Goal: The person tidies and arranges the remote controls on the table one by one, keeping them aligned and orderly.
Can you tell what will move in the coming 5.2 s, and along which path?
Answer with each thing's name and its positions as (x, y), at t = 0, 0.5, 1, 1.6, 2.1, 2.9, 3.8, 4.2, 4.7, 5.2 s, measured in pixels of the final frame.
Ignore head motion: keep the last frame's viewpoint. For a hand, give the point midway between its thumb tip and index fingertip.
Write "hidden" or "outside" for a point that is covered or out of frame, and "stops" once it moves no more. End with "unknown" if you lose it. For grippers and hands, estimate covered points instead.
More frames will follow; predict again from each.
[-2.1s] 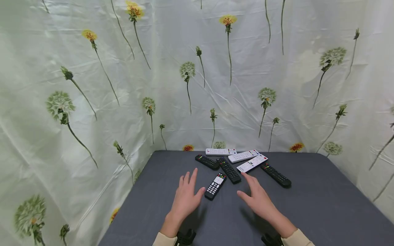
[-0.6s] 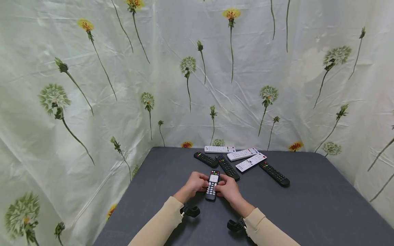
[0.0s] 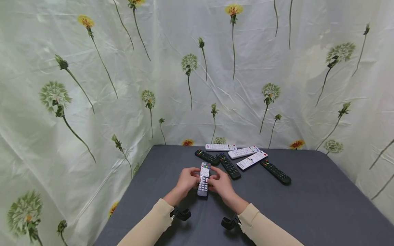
black remote with white buttons: (204, 180) (184, 178) (171, 176) (171, 180) (170, 180) (170, 180) (171, 177) stops
left hand: (199, 176) (179, 173) (165, 173) (164, 178) (164, 179) (164, 178) (184, 156) (194, 156) (198, 157) (202, 162)
right hand: (208, 175) (189, 173) (176, 172) (175, 178) (174, 178) (175, 177) (199, 150) (207, 150) (208, 154) (208, 159)

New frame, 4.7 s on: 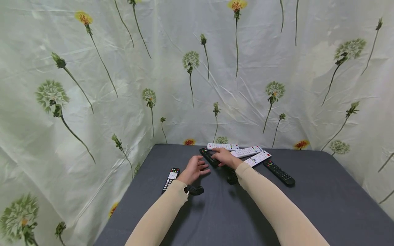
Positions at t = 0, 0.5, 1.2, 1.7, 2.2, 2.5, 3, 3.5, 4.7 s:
short rounded black remote: (210, 158) (208, 160) (210, 161) (208, 160) (206, 159) (202, 162) (193, 168) (187, 178) (188, 183)
left hand: (200, 157) (204, 162) (205, 164) (202, 164) (199, 163) (195, 165) (186, 171) (181, 174) (180, 178)
right hand: (210, 154) (210, 159) (211, 164) (209, 164) (206, 162) (203, 164) (195, 170) (191, 178) (191, 184)

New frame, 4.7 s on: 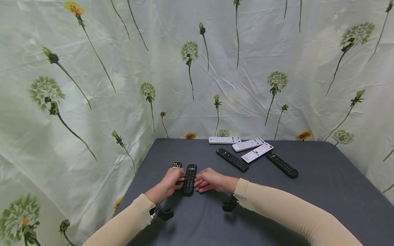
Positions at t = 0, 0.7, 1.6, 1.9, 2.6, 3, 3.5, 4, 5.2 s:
long rectangular black remote: (233, 159) (233, 159) (233, 159) (233, 159) (233, 157) (232, 158) (234, 163) (232, 164) (221, 165)
left hand: (182, 173) (184, 166) (196, 155) (204, 152) (218, 160) (222, 161) (224, 162) (224, 163) (215, 165)
right hand: (193, 179) (198, 175) (217, 165) (222, 159) (232, 154) (233, 157) (233, 161) (232, 161) (221, 162)

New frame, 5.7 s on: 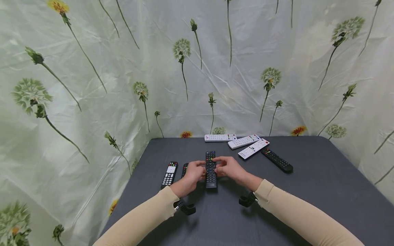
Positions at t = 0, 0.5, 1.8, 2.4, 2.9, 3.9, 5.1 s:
long rectangular black remote: (211, 170) (209, 176) (206, 181) stops
left hand: (204, 168) (202, 173) (200, 176) (201, 176) (203, 169) (203, 141) (208, 144)
right hand: (213, 166) (212, 172) (209, 177) (209, 177) (211, 171) (219, 146) (221, 149)

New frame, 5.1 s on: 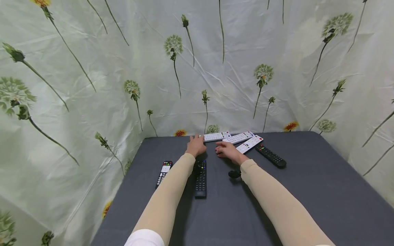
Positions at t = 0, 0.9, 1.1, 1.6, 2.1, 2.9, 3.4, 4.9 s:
white remote with red logo: (215, 137) (216, 138) (216, 139) (217, 143) (213, 144) (216, 147) (216, 150) (219, 173)
left hand: (202, 142) (204, 145) (205, 146) (207, 147) (208, 146) (211, 149) (210, 151) (208, 161)
right hand: (215, 147) (216, 146) (216, 147) (216, 146) (215, 146) (218, 148) (219, 150) (222, 172)

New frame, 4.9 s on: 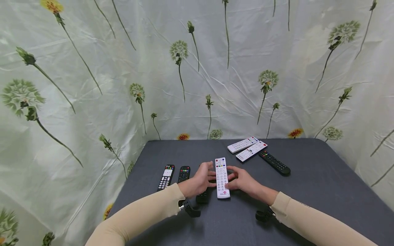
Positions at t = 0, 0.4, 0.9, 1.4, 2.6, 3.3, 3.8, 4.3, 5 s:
white remote with red logo: (222, 178) (222, 183) (222, 183) stops
left hand: (211, 165) (210, 167) (210, 168) (212, 169) (231, 151) (234, 153) (237, 156) (238, 159) (241, 162)
right hand: (224, 177) (224, 182) (224, 184) (225, 184) (247, 160) (249, 156) (251, 157) (252, 159) (251, 161)

